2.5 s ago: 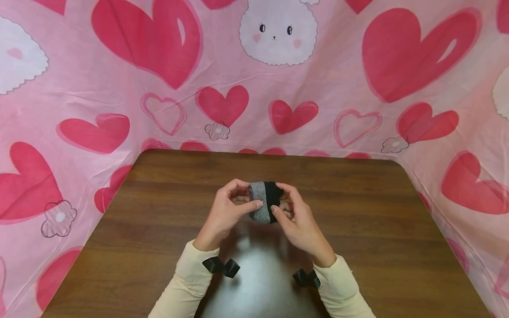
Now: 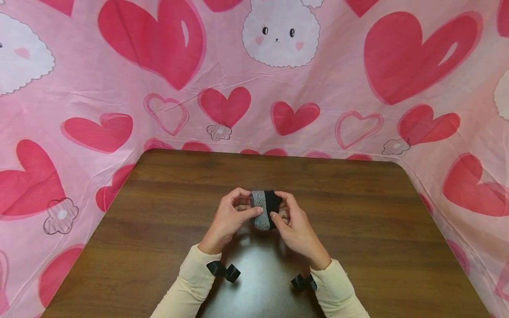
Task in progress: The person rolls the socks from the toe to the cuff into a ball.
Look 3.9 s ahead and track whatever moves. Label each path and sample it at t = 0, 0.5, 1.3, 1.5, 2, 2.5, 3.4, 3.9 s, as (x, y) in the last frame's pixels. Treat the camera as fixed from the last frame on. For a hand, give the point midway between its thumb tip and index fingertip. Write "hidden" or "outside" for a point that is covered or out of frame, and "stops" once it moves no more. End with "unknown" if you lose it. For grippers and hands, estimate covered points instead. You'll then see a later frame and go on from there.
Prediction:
rolled gray and black socks: (266, 209) (266, 212) (266, 214) (266, 215) (266, 217) (265, 218) (265, 221) (264, 223)
left hand: (258, 205) (258, 208) (259, 211) (260, 211) (259, 213) (258, 214) (258, 217) (258, 219)
right hand: (272, 206) (273, 208) (273, 210) (274, 212) (273, 213) (272, 214) (272, 216) (271, 218)

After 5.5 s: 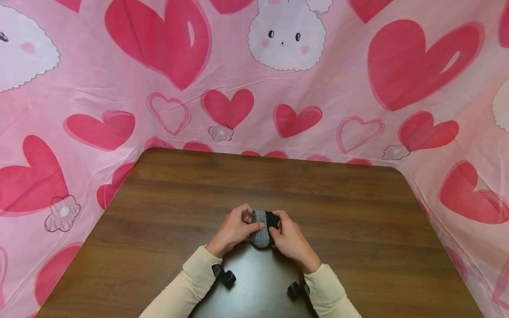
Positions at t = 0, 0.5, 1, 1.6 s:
left hand: (259, 223) (259, 222) (259, 220) (254, 213)

